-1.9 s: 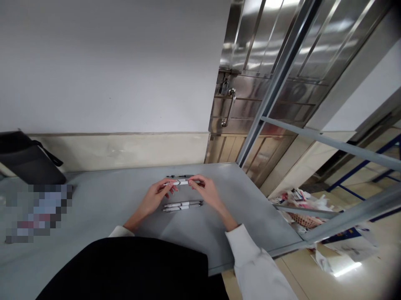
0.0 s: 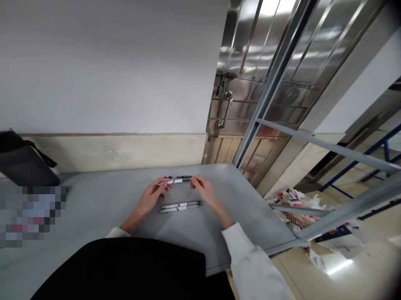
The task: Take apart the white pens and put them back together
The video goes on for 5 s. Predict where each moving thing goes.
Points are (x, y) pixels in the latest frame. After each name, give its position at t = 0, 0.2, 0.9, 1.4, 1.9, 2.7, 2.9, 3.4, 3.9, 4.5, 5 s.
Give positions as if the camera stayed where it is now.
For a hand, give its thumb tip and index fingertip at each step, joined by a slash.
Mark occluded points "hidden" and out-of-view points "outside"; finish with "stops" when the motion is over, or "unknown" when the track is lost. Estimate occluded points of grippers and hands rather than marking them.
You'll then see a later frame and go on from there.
black ink refill: (187, 179) (189, 178) (190, 172) (188, 174) (187, 175) (188, 174) (188, 175) (189, 175) (191, 177) (191, 171) (190, 173)
right hand: (192, 177)/(190, 185) (198, 173)/(197, 183) (199, 173)/(196, 173) (198, 174)/(195, 174) (198, 174)/(195, 175) (198, 174)/(196, 176) (199, 173)/(196, 179) (201, 172)/(199, 185) (205, 170)/(204, 186) (200, 172)/(198, 177) (198, 174)/(198, 176)

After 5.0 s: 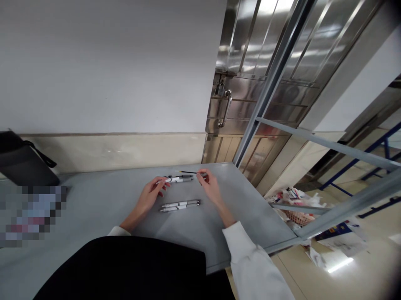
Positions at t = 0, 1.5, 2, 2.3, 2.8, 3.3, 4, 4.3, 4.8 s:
right hand: (198, 173)/(197, 175) (202, 170)/(203, 183) (198, 173)/(197, 176) (197, 174)/(197, 175) (198, 174)/(197, 175) (194, 177)/(194, 178) (199, 173)/(196, 176) (199, 175)/(198, 174) (194, 176)/(193, 176)

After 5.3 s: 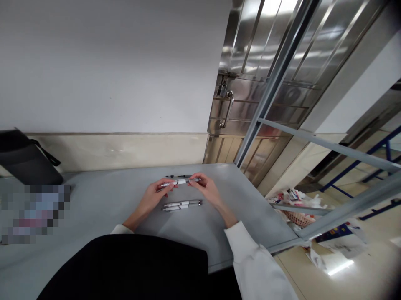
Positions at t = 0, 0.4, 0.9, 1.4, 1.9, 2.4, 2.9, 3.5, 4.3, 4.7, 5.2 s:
white pen: (179, 182) (177, 181) (175, 181) (174, 182) (176, 182) (177, 183) (176, 182) (175, 181) (181, 179) (205, 167) (208, 174)
right hand: (190, 181)/(191, 180) (188, 180)/(189, 179) (184, 174)/(185, 177) (186, 175)/(185, 176) (188, 174)/(185, 178) (188, 175)/(185, 177) (187, 175)/(185, 177) (185, 178)/(182, 180) (187, 172)/(186, 174) (215, 161)/(213, 162) (219, 160)/(217, 170)

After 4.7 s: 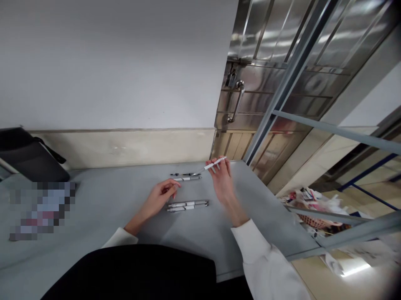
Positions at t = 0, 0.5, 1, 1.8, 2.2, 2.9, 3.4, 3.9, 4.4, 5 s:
white pen: (212, 165) (215, 173) (215, 173) (215, 172) (215, 172) (216, 172) (207, 173) (183, 185) (187, 184) (186, 197)
left hand: (178, 185)/(181, 188) (178, 185)/(180, 188) (177, 186)/(180, 188) (177, 186)/(180, 189) (177, 187)/(180, 189) (177, 187)/(180, 189) (177, 185)/(180, 182) (178, 184)/(177, 186) (176, 186)/(177, 185) (176, 197)/(176, 198)
right hand: (223, 159)/(221, 160) (228, 157)/(226, 168) (230, 157)/(226, 167) (228, 158)/(226, 166) (229, 158)/(225, 166) (229, 158)/(225, 165) (206, 166)/(206, 167) (191, 178)/(189, 183) (201, 176)/(199, 184) (195, 195)/(196, 199)

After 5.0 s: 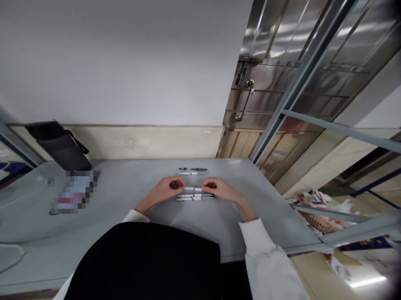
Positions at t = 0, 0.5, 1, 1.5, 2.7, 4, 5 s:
left hand: (184, 187)/(185, 189) (184, 191)/(185, 193) (186, 188)/(185, 191) (175, 180)/(178, 172) (176, 182)/(182, 176) (184, 176)/(187, 175) (182, 174)/(186, 174)
right hand: (201, 188)/(202, 191) (200, 190)/(201, 193) (201, 187)/(202, 190) (211, 177)/(209, 173) (208, 177)/(206, 171) (201, 176)/(199, 180) (199, 175)/(197, 176)

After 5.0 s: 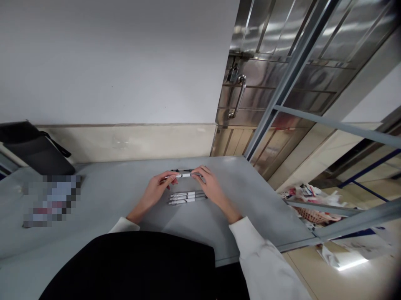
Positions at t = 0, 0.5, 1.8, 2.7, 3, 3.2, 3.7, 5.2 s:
black ink refill: hidden hidden hidden (194, 170) (194, 170) (194, 172) (200, 162) (198, 166)
right hand: (193, 175)/(191, 177) (192, 176)/(191, 174) (196, 174)/(195, 171) (209, 165)/(205, 166) (206, 167)/(201, 171) (200, 167)/(199, 176) (212, 161)/(209, 167) (210, 162)/(209, 175)

